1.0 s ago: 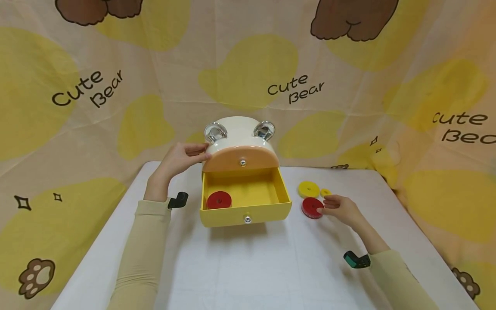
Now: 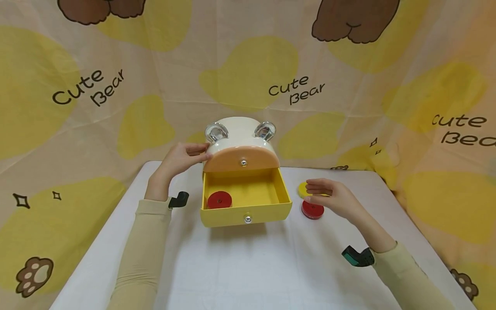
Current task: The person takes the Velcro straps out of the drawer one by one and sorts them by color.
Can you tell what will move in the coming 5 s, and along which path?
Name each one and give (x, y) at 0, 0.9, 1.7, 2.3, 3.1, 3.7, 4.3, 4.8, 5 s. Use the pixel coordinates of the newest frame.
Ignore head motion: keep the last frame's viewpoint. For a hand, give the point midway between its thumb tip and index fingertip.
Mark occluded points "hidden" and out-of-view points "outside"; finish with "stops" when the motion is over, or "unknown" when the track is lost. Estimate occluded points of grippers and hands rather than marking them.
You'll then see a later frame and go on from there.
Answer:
red rolled Velcro strap: (220, 201) (220, 201) (220, 201) (220, 201) (220, 200) (220, 201) (224, 200) (231, 193) (237, 191)
right hand: (303, 191) (270, 180) (240, 185) (224, 192) (219, 199) (218, 201) (221, 200) (227, 194) (232, 193)

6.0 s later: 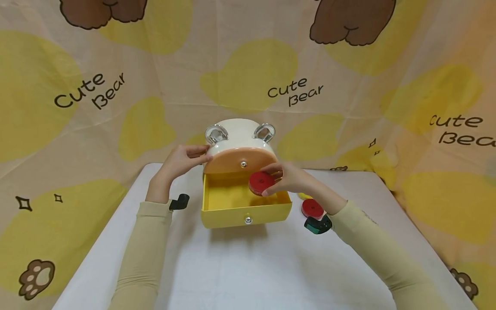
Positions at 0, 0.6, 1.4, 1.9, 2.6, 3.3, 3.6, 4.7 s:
red rolled Velcro strap: (261, 183) (278, 178) (299, 181) (310, 186) (320, 192) (328, 197) (333, 201) (333, 207)
right hand: (258, 183) (275, 178) (296, 182) (308, 185) (317, 192) (326, 196) (330, 200) (330, 208)

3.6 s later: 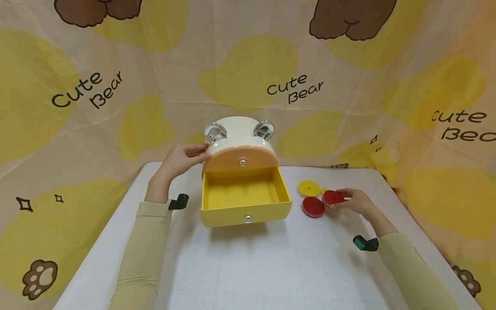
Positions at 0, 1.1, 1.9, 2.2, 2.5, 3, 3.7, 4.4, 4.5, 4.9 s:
right hand: (331, 198) (331, 206) (331, 205) (335, 200) (338, 195) (331, 193) (305, 204) (270, 222) (265, 223) (252, 227)

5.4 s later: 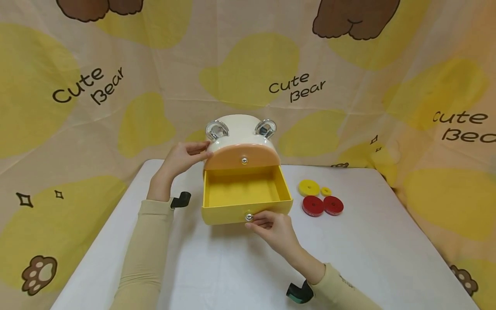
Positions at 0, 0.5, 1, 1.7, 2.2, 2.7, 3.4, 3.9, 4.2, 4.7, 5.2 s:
yellow drawer: (246, 200) (247, 200) (247, 196) (244, 189) (243, 184) (242, 182) (242, 179) stops
right hand: (245, 225) (245, 222) (246, 214) (242, 202) (240, 194) (240, 188) (239, 183) (240, 183) (243, 190) (239, 200) (238, 199)

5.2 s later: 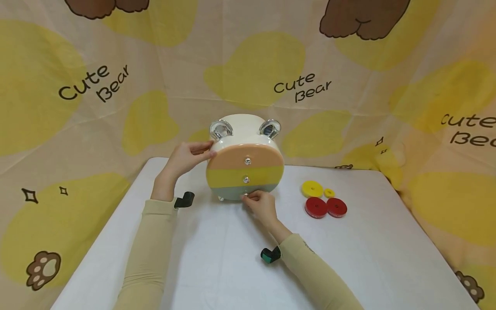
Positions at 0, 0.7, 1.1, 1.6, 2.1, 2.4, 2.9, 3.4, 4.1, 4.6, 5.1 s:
green drawer: (244, 193) (243, 193) (245, 196) (246, 200) (247, 204) (248, 206) (249, 209) stops
right hand: (241, 199) (240, 200) (241, 205) (242, 213) (243, 221) (244, 224) (245, 231) (245, 235) (246, 238) (252, 235) (264, 223)

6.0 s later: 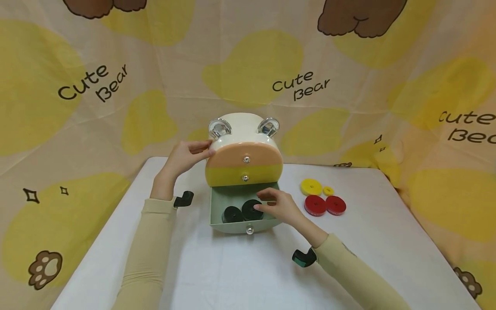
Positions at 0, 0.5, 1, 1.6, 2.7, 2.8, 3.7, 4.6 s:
large black rolled Velcro strap: (253, 209) (253, 209) (249, 210) (249, 209) (252, 207) (252, 206) (262, 201) (279, 198)
right hand: (253, 201) (248, 205) (246, 208) (247, 211) (247, 209) (247, 208) (255, 200) (274, 196)

